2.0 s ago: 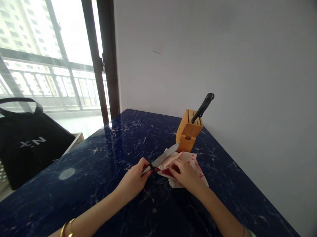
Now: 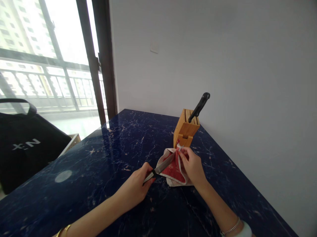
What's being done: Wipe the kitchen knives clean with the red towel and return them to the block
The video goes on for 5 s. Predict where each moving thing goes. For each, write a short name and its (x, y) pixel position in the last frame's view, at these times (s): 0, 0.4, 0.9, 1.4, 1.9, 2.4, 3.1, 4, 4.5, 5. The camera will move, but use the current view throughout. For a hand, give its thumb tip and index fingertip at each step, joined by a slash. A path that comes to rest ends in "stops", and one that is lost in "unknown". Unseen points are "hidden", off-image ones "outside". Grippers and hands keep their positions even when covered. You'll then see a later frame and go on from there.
kitchen knife with silver and black handle: (161, 167) (164, 166) (159, 163) (164, 159) (162, 157) (164, 159) (164, 164) (165, 159) (166, 159) (163, 163)
red and white towel: (174, 169) (182, 167) (174, 167) (181, 168) (183, 168) (182, 167) (176, 169) (182, 168) (183, 169) (178, 168)
right hand: (182, 151)/(181, 150) (195, 145)/(194, 146) (181, 150)/(180, 150) (165, 164)/(163, 164) (161, 167)/(161, 167) (162, 166)/(162, 167) (169, 161)/(170, 161) (160, 170)/(159, 170) (160, 171)/(158, 171) (169, 162)/(168, 162)

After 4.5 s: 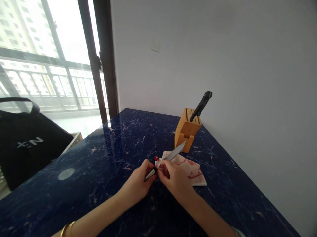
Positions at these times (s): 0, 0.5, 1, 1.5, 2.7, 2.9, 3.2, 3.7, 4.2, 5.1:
kitchen knife with silver and black handle: (167, 159) (164, 162) (164, 156) (163, 159) (161, 153) (164, 162) (166, 158) (159, 154) (166, 158) (165, 162)
red and white towel: (184, 168) (179, 167) (184, 168) (172, 168) (183, 167) (177, 167) (184, 167) (183, 167) (184, 167) (178, 168)
left hand: (155, 173)/(155, 172) (157, 174)/(155, 173) (156, 172)/(154, 171) (156, 173)/(154, 172) (153, 170)/(151, 169) (155, 175)/(154, 173) (156, 175)/(156, 173) (154, 168)/(151, 167) (157, 175)/(155, 174) (156, 177)/(155, 174)
right hand: (161, 170)/(159, 170) (170, 161)/(169, 161) (162, 169)/(162, 168) (177, 156)/(178, 155) (167, 166)/(168, 167) (171, 160)/(171, 160) (165, 165)/(165, 165) (166, 168)/(167, 169) (167, 164)/(168, 164) (169, 162)/(170, 163)

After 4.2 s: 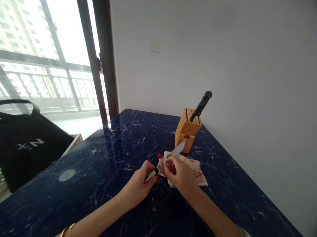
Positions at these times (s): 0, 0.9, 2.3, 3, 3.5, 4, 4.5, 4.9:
kitchen knife with silver and black handle: (166, 159) (165, 163) (166, 163) (166, 165) (166, 160) (161, 152) (162, 150) (167, 151)
red and white towel: (185, 167) (178, 169) (173, 169) (179, 168) (185, 166) (172, 168) (174, 169) (175, 170)
left hand: (157, 176)/(155, 175) (156, 177)/(155, 175) (157, 176)/(156, 175) (157, 178)/(156, 176) (158, 172)/(155, 172) (155, 167)/(155, 161) (154, 172)/(153, 165) (152, 174)/(158, 167)
right hand: (168, 164)/(168, 164) (169, 162)/(170, 163) (172, 160)/(173, 161) (186, 150)/(188, 152) (197, 145)/(196, 147) (177, 152)/(173, 153) (167, 159)/(168, 154) (163, 160)/(163, 163)

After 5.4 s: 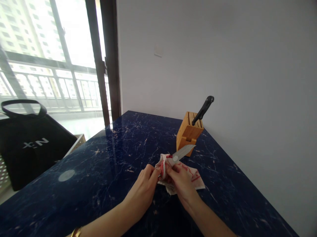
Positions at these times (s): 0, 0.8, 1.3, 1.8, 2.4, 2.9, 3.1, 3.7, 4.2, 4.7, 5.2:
kitchen knife with silver and black handle: (173, 159) (170, 158) (168, 152) (175, 152) (173, 152) (166, 152) (163, 153) (175, 153) (171, 154) (169, 152) (174, 154)
red and white towel: (178, 172) (177, 172) (180, 171) (175, 171) (174, 171) (173, 173) (173, 173) (170, 174) stops
left hand: (154, 180)/(164, 175) (160, 174)/(163, 168) (164, 177)/(167, 176) (167, 179)/(168, 174) (165, 180)/(166, 179) (167, 181)/(162, 179) (166, 180)/(161, 179) (163, 174)/(166, 179) (165, 180)/(161, 181) (161, 172)/(163, 179) (163, 173)/(166, 182)
right hand: (165, 164)/(163, 166) (166, 164)/(164, 163) (168, 163)/(163, 162) (169, 162)/(166, 160) (168, 162)/(166, 161) (168, 161)/(165, 165) (166, 163)/(162, 166) (171, 161)/(168, 160) (167, 163)/(163, 160) (168, 164)/(164, 162) (170, 163)/(167, 161)

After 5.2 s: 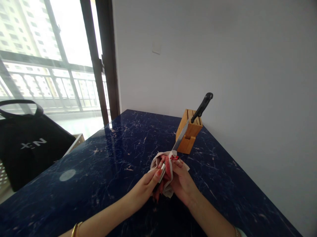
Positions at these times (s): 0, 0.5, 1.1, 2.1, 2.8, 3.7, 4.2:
red and white towel: (167, 171) (165, 170) (166, 173) (164, 170) (164, 170) (161, 169) (162, 167)
left hand: (162, 171)/(165, 180) (165, 179)/(167, 179) (158, 169)/(165, 181) (161, 175)/(164, 162) (156, 167)/(162, 179) (165, 180)/(169, 186) (163, 174)/(166, 179)

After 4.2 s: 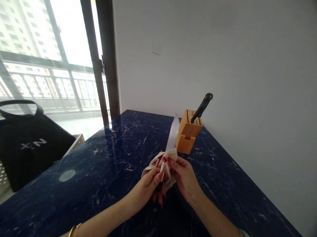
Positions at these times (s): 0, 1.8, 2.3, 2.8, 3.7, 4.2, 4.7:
kitchen knife with silver and black handle: (170, 148) (179, 153) (173, 149) (177, 152) (172, 151) (170, 151) (168, 151)
left hand: (163, 174)/(166, 179) (163, 179)/(162, 173) (159, 171)/(166, 174) (162, 172)/(166, 174) (165, 178)/(165, 166) unknown
right hand: (171, 159)/(166, 160) (169, 160)/(166, 157) (167, 165)/(165, 161) (169, 161)/(167, 160) (167, 161)/(163, 159) (170, 159)/(165, 159) (159, 168)/(156, 168)

